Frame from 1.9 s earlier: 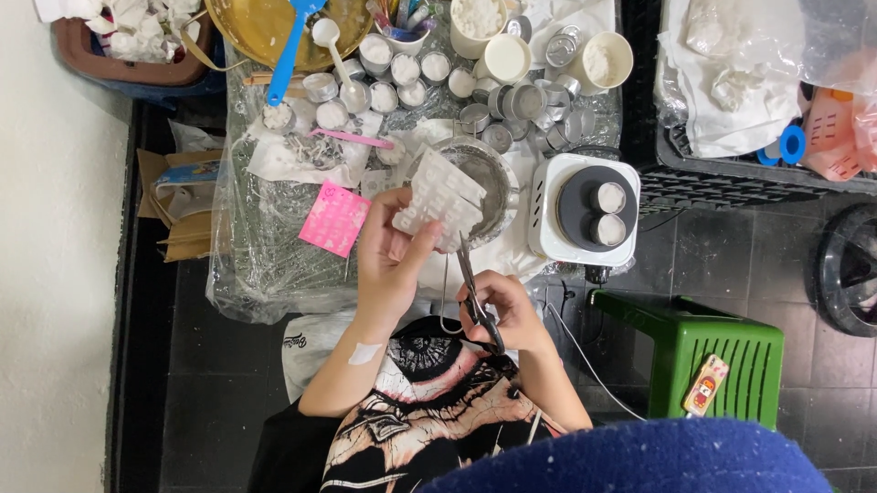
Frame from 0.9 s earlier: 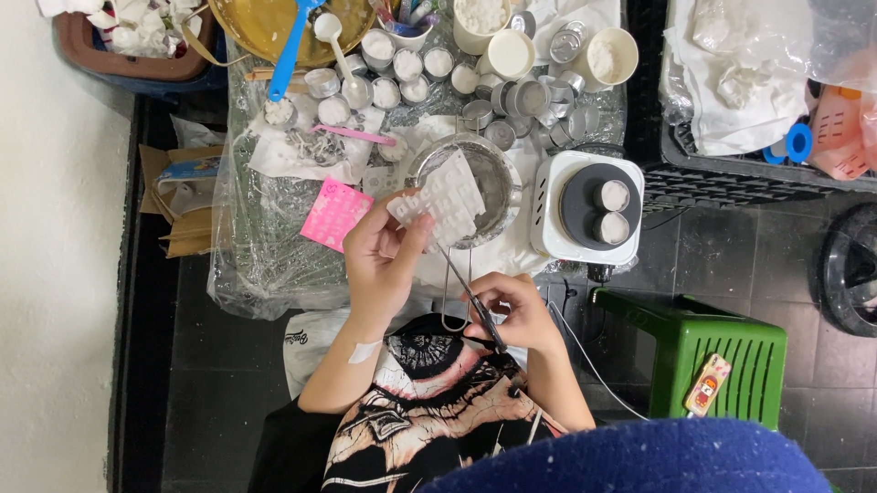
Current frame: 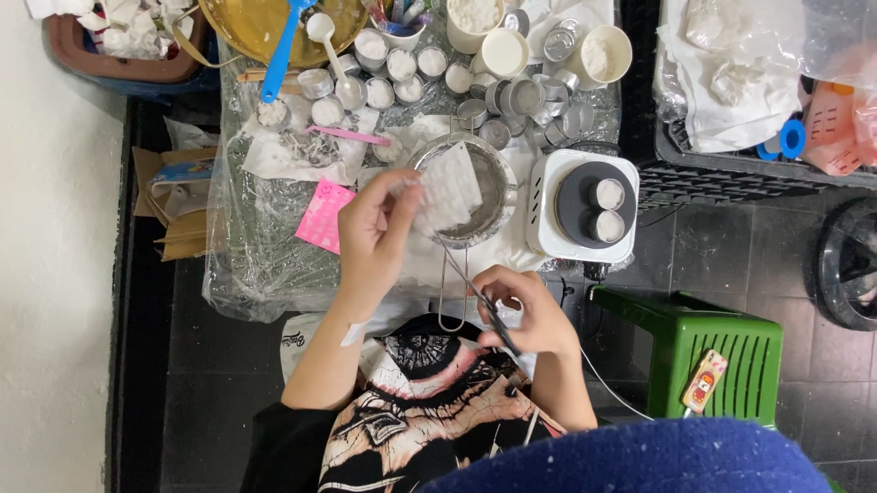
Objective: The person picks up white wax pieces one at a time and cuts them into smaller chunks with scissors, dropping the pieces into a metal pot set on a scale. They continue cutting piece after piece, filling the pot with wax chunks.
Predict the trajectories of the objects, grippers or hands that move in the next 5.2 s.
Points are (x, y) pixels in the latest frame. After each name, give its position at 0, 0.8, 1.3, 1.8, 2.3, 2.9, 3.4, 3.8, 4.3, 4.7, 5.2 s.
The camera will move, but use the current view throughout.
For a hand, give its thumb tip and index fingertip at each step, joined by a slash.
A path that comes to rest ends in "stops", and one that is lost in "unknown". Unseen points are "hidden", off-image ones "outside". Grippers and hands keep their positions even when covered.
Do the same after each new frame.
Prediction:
black-handled scissors: (481, 297) (540, 295) (538, 298) (535, 296) (526, 264) (508, 283) (498, 286) (498, 281) (487, 282) (481, 280) (487, 275)
embossed white wax sheet: (445, 190) (480, 219) (472, 224) (467, 226) (465, 183) (468, 182) (460, 188) (461, 194) (428, 205) (417, 197) (344, 178)
left hand: (417, 195)/(419, 180) (473, 201)/(460, 216) (466, 205)/(471, 209) (467, 207)/(449, 217) (461, 171)/(459, 171) (452, 188)/(444, 175) (443, 198)/(440, 168) (451, 210)/(444, 180) (470, 223)/(476, 198) (460, 205)/(467, 193) (375, 181)/(350, 164)
right hand: (475, 341)/(475, 293) (538, 344)/(533, 291) (537, 346)/(534, 297) (531, 338)/(531, 296) (510, 301)/(532, 257) (495, 333)/(497, 285) (476, 327)/(488, 284) (471, 315)/(490, 277) (465, 312)/(486, 278) (460, 306)/(482, 274) (467, 311)/(492, 274)

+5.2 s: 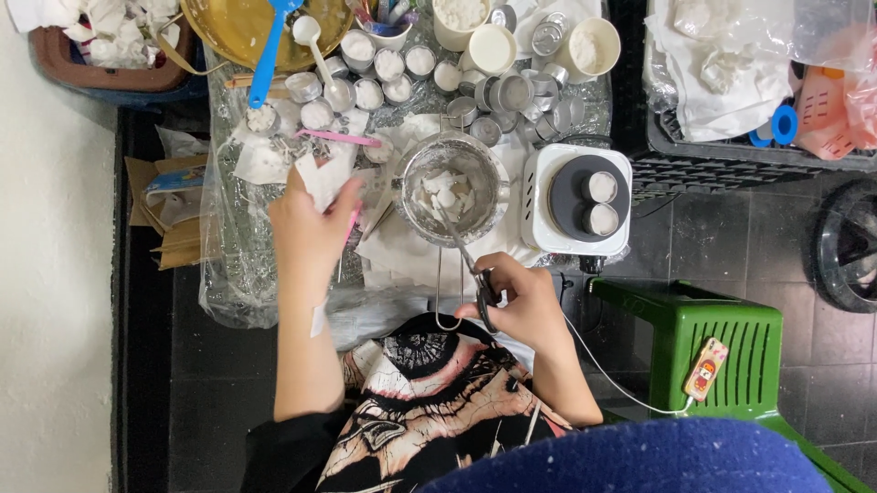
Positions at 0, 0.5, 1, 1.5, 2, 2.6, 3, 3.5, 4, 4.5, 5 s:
embossed white wax sheet: (325, 179) (320, 203) hidden hidden hidden hidden hidden hidden hidden hidden hidden
small white wax chip: hidden hidden hidden hidden (448, 199) (465, 212) (467, 212) (465, 211) (465, 205) (455, 203) (459, 209)
left hand: (357, 181)/(331, 165) (344, 226)/(307, 193) (344, 198)/(312, 178) (421, 197)/(424, 184) (433, 201)/(440, 190) (454, 216)/(455, 204) (459, 219)/(455, 208) (461, 222)/(458, 210) (460, 216)/(456, 202) (448, 216)/(445, 201) (450, 219)/(448, 198)
right hand: (457, 309)/(481, 270) (459, 305)/(482, 267) (458, 307)/(480, 267) (454, 317)/(464, 277) (456, 318)/(466, 279) (466, 328)/(459, 284) (469, 324)/(467, 286) (467, 324)/(466, 286) (457, 307)/(467, 279) (473, 317)/(468, 285) (468, 318)/(469, 289)

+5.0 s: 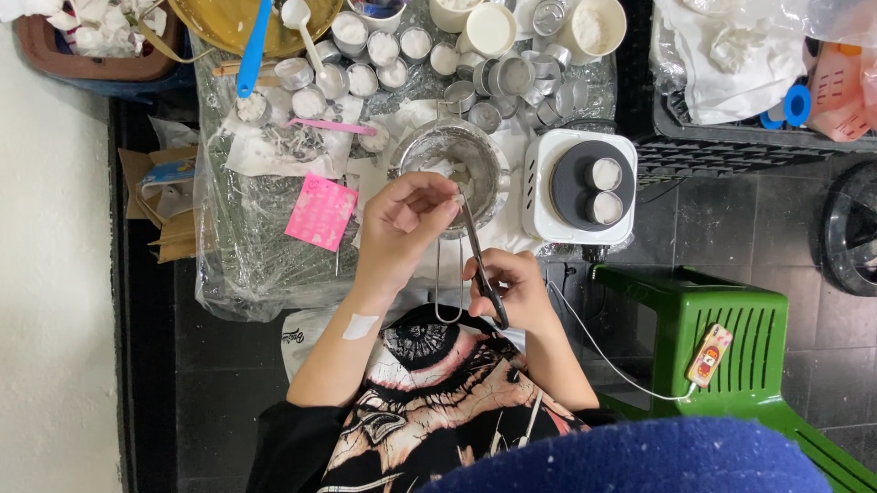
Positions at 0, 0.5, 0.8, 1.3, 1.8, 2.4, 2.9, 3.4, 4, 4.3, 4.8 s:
left hand: (450, 210)/(448, 188) (442, 203)/(445, 189) (448, 207)/(448, 187) (444, 210)/(444, 194) (447, 208)/(449, 193) (440, 205)/(432, 177) (452, 206)/(456, 188) (461, 214)/(461, 195) (457, 212)/(458, 195) (455, 209)/(454, 192) (290, 139)/(285, 135)
right hand: (470, 311)/(470, 280) (460, 307)/(474, 281) (460, 308)/(471, 279) (457, 303)/(477, 279) (463, 310)/(469, 280) (461, 305)/(474, 284) (466, 316)/(467, 281) (468, 314)/(462, 283) (468, 313)/(462, 286) (457, 303)/(466, 283) (484, 278)/(466, 276)

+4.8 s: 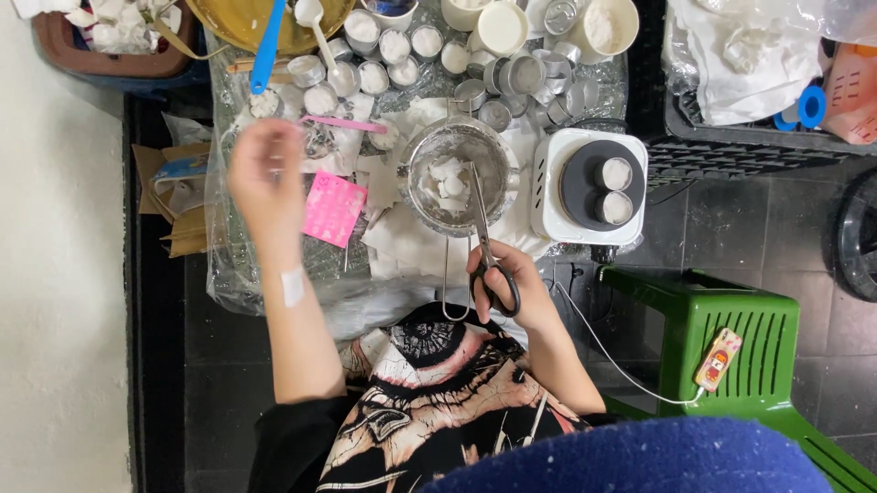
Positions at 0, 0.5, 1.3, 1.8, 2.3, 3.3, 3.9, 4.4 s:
embossed white wax sheet: hidden hidden hidden (410, 155) (432, 151) (454, 177) (457, 184) (441, 172)
left hand: (296, 131)/(291, 128) (270, 127)/(255, 118) (381, 204)/(378, 184) (396, 184)/(391, 166) (437, 189)/(407, 138) (465, 206)/(458, 179) (474, 217)/(468, 190) (445, 188)/(448, 166)
right hand: (488, 272)/(471, 270) (483, 274)/(467, 271) (512, 276)/(470, 269) (505, 267)/(456, 266) (479, 289)/(455, 269) (477, 297)/(463, 258) (460, 283)/(474, 270) (479, 285)/(463, 266)

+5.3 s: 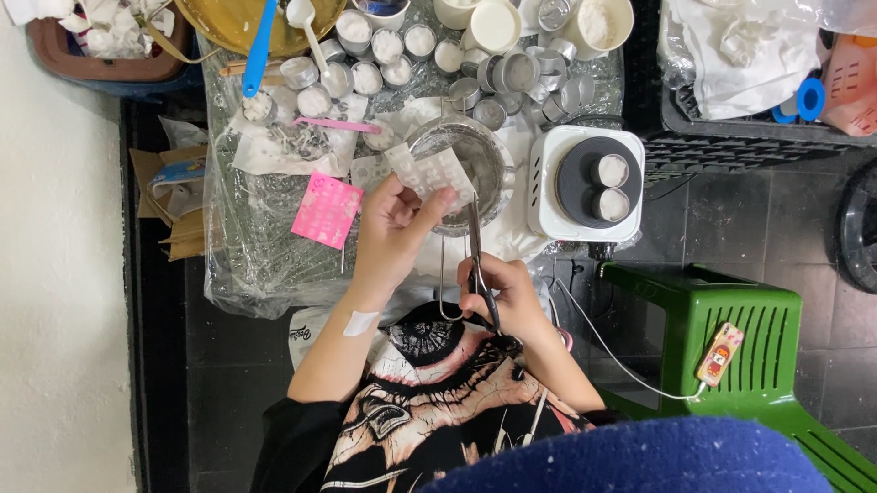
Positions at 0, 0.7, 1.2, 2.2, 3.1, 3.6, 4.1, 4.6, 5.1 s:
black-handled scissors: (476, 255) (476, 258) (477, 262) (489, 273) (489, 257) (495, 268) (496, 263) (497, 260) (495, 253)
embossed white wax sheet: (434, 177) (430, 174) (434, 174) (462, 179) (424, 181) (431, 192) (429, 194) (428, 192) (421, 185)
left hand: (447, 196)/(445, 177) (441, 198)/(440, 173) (439, 200)/(443, 177) (459, 207)/(435, 207) (446, 192)/(439, 181) (452, 204)/(441, 190) (453, 212)/(445, 199) (453, 210)/(443, 197) (441, 195)/(438, 179)
right hand: (457, 302)/(462, 285) (460, 301)/(473, 291) (483, 317)/(476, 298) (484, 315)/(490, 297) (473, 304)/(484, 272) (476, 308)/(492, 278) (478, 301)/(500, 264) (478, 297)/(502, 264) (473, 282)/(500, 250)

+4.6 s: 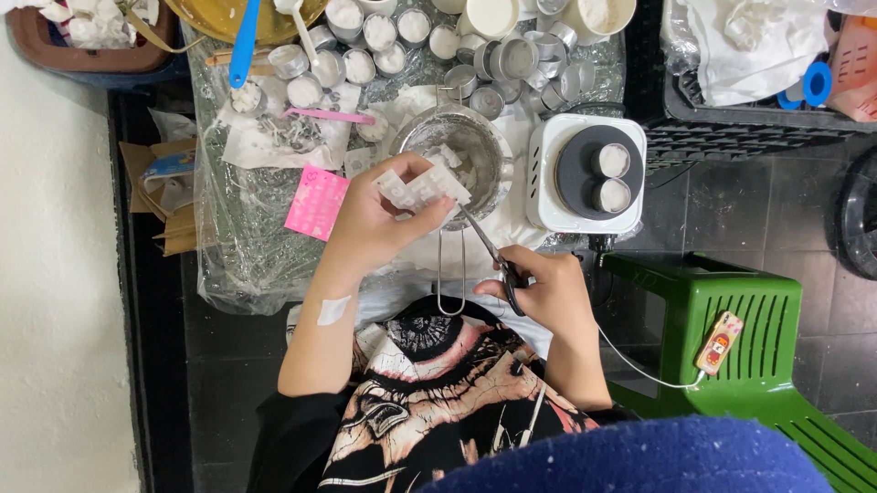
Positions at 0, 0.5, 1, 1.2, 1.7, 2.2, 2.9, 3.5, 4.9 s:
black-handled scissors: (496, 255) (494, 248) (496, 254) (480, 254) (486, 257) (487, 265) (486, 260) (479, 257) (476, 254)
embossed white wax sheet: (425, 188) (417, 180) (405, 180) (413, 184) (430, 193) (441, 196) (441, 196) (443, 193) (461, 187)
left hand: (451, 206)/(441, 192) (439, 190)/(435, 173) (414, 185)/(407, 153) (423, 187)/(429, 165) (441, 203)/(448, 183) (432, 192)/(449, 176) (439, 196)/(450, 181) (449, 201)/(442, 198) (460, 189)/(465, 185)
right hand: (477, 293)/(501, 259) (472, 278)/(499, 245) (478, 299)/(488, 268) (470, 306)/(475, 276) (479, 309)/(477, 280) (466, 306)/(483, 275) (462, 293)/(484, 268) (455, 296)/(474, 267) (442, 285)/(471, 260)

